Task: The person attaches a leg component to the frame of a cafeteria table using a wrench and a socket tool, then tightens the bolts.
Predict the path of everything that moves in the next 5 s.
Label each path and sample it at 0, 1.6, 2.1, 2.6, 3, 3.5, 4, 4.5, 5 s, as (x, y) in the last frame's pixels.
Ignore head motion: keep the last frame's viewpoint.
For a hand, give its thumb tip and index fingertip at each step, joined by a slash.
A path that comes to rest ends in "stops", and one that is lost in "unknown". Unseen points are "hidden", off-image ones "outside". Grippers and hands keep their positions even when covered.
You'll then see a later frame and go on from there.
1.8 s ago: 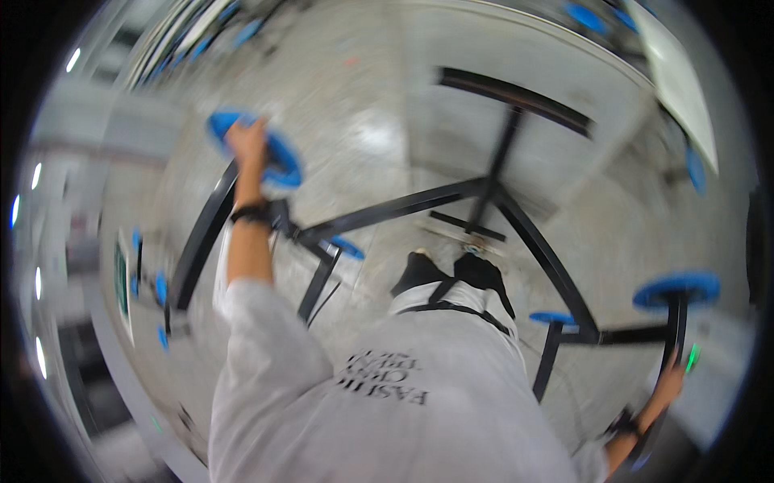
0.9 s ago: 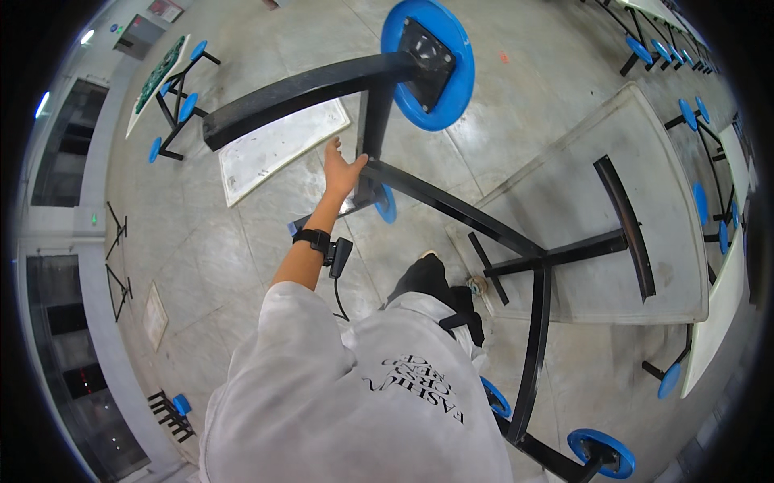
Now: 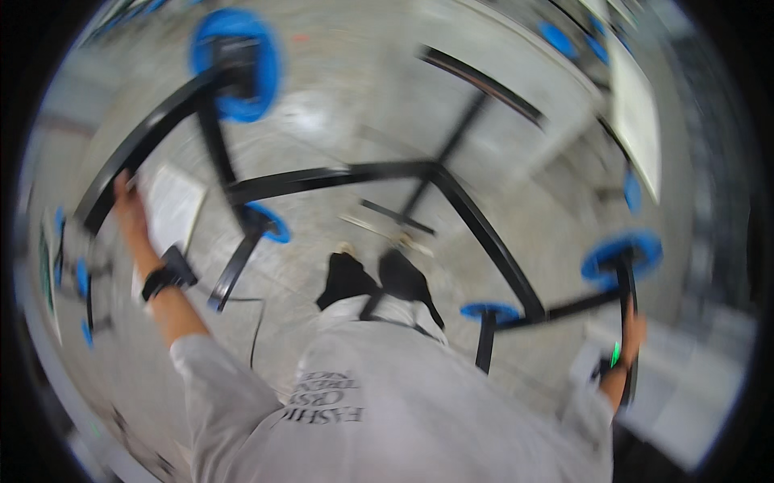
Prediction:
cafeteria table with black frame, white top and four blue seats: (433, 169) (412, 159) (442, 190) (428, 158) (429, 156) (445, 144) (432, 150) (420, 147) (415, 151)
left hand: (130, 190)/(122, 175) (97, 155)/(100, 139) (79, 145)/(94, 133) (83, 103)/(90, 95) (76, 133)/(83, 122) (232, 272)/(211, 251) (205, 271)/(199, 263) (211, 254)/(203, 249) (203, 250)/(194, 242)

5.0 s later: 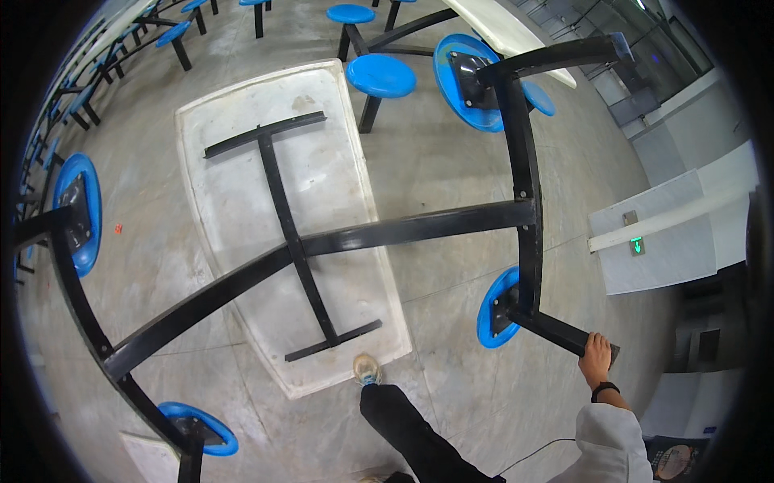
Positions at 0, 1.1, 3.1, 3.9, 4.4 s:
cafeteria table with black frame, white top and four blue seats: (296, 249) (292, 273) (284, 305) stops
left hand: outside (164, 482)/(157, 476) outside (548, 412)/(529, 387) (553, 379)/(529, 369)
right hand: (589, 356)/(594, 339) (589, 348)/(595, 333) outside (592, 393)/(584, 392) (566, 324)/(560, 328)

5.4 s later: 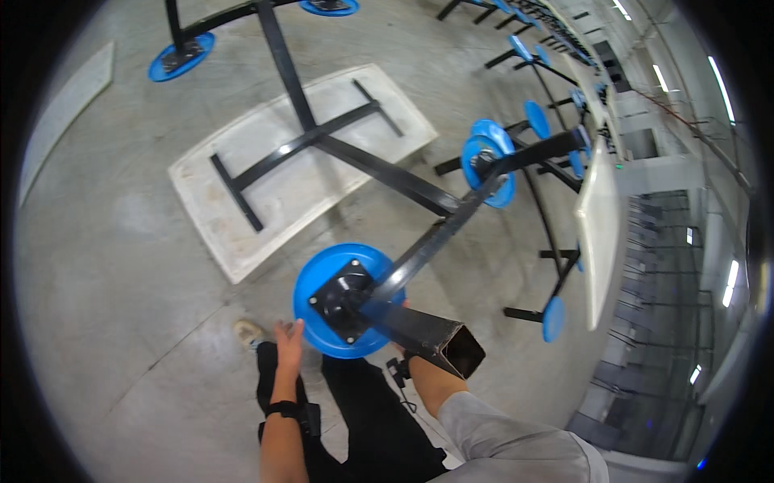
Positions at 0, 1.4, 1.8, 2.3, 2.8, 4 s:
cafeteria table with black frame, white top and four blue seats: (314, 135) (306, 166) (307, 216) (290, 249) (278, 272) (175, 433)
left hand: (301, 321)/(281, 320) (236, 310)/(235, 322) (246, 357)/(239, 361) (221, 377)/(225, 381) (227, 396)/(231, 394) unknown
right hand: (399, 305)/(386, 304) (354, 335)/(332, 330) (340, 389)/(322, 379) (305, 405)/(296, 398) (286, 425)/(282, 418) (208, 463)/(210, 455)

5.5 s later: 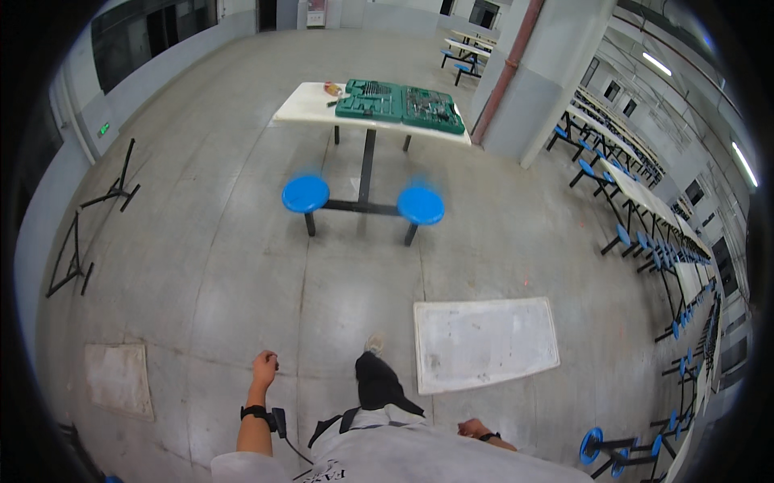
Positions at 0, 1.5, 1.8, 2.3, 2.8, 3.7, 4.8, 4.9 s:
ratchet socket wrench with black handle: hidden hidden hidden (309, 149) (208, 227) (125, 322) hidden hidden
left hand: (274, 357)/(277, 358) (353, 325)/(357, 327) (382, 312)/(388, 320) (259, 299)/(262, 307) (325, 379)/(330, 380) unknown
right hand: (455, 427)/(458, 428) (388, 147)/(394, 149) (368, 176)/(374, 181) (307, 149)/(317, 155) (212, 224)/(220, 221) (123, 332)/(125, 324) (81, 432)/(80, 435) (79, 428)/(78, 431)

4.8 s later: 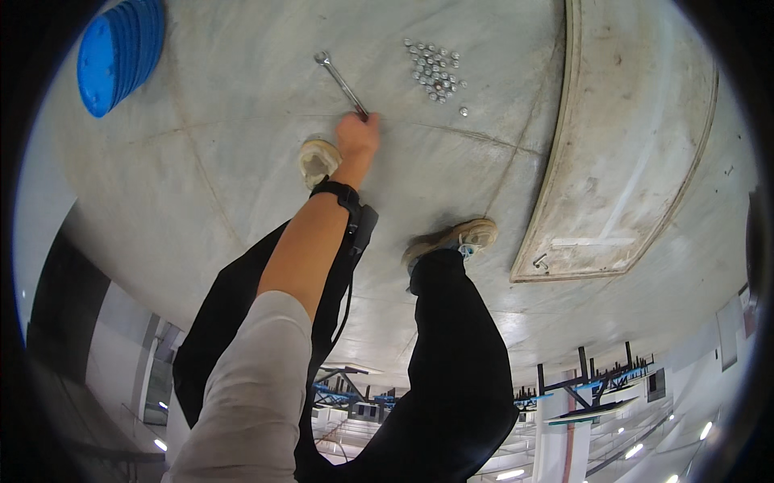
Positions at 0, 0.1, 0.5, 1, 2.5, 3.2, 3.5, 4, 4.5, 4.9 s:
ratchet socket wrench with black handle: hidden hidden (543, 428) hidden outside (235, 464) (218, 442) (203, 420) (228, 420) (229, 418)
silver combination wrench: (343, 87) (333, 99) (276, 394) outside outside (235, 460) (252, 446) (262, 443) (267, 438) (276, 425)
left hand: (372, 122)/(366, 135) (362, 127)/(364, 143) (201, 334)/(227, 333) outside (269, 466)/(271, 462) (231, 435)/(232, 432) (253, 426)/(255, 424) (264, 428)/(265, 426) (268, 424)/(269, 422) (275, 409)/(276, 408)
right hand: (454, 462)/(450, 466) (458, 460)/(453, 465) (550, 414)/(544, 421) (539, 419)/(585, 420) outside (239, 466)/(237, 463) (221, 444)/(220, 441) (206, 421)/(203, 419) (228, 422)/(227, 420) (230, 419)/(228, 418)

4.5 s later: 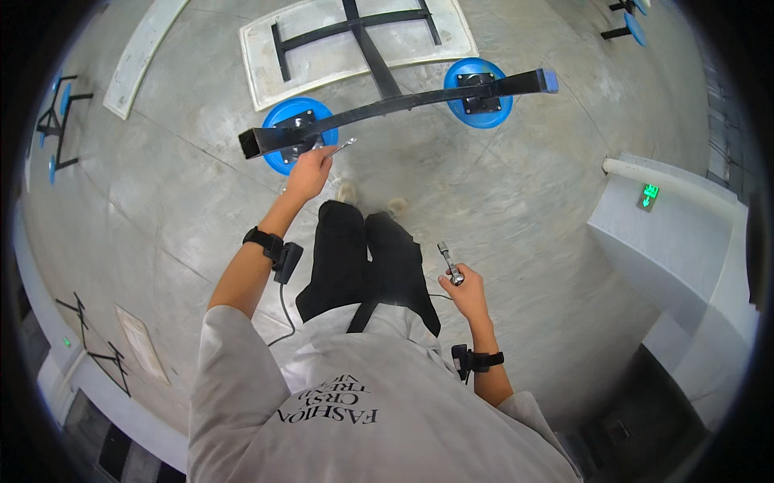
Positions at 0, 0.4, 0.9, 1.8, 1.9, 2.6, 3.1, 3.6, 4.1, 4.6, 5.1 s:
ratchet socket wrench with black handle: (455, 274) (481, 254) (485, 218) (477, 208) (478, 207) (470, 207) (464, 209) (459, 179) (428, 153) (416, 141) (392, 141)
silver combination wrench: (327, 155) (356, 119) (358, 111) (354, 115) (356, 116) (359, 119) (362, 118) (357, 117) (354, 104) (347, 101) (345, 102)
left hand: (330, 160)/(337, 150) (364, 119)/(372, 111) (359, 112)/(366, 107) (364, 114)/(372, 111) (364, 114)/(374, 110) (365, 118)/(379, 114) (367, 115)/(383, 113) (375, 127)/(384, 108) (371, 113)/(382, 96) stops
right hand: (441, 280)/(451, 279) (467, 256)/(476, 257) (469, 218)/(476, 222) (460, 208)/(467, 212) (462, 207)/(468, 211) (454, 206)/(461, 210) (450, 208)/(456, 212) (450, 178)/(454, 184) (433, 141)/(427, 145) (412, 141)/(410, 143) (396, 131)/(394, 136)

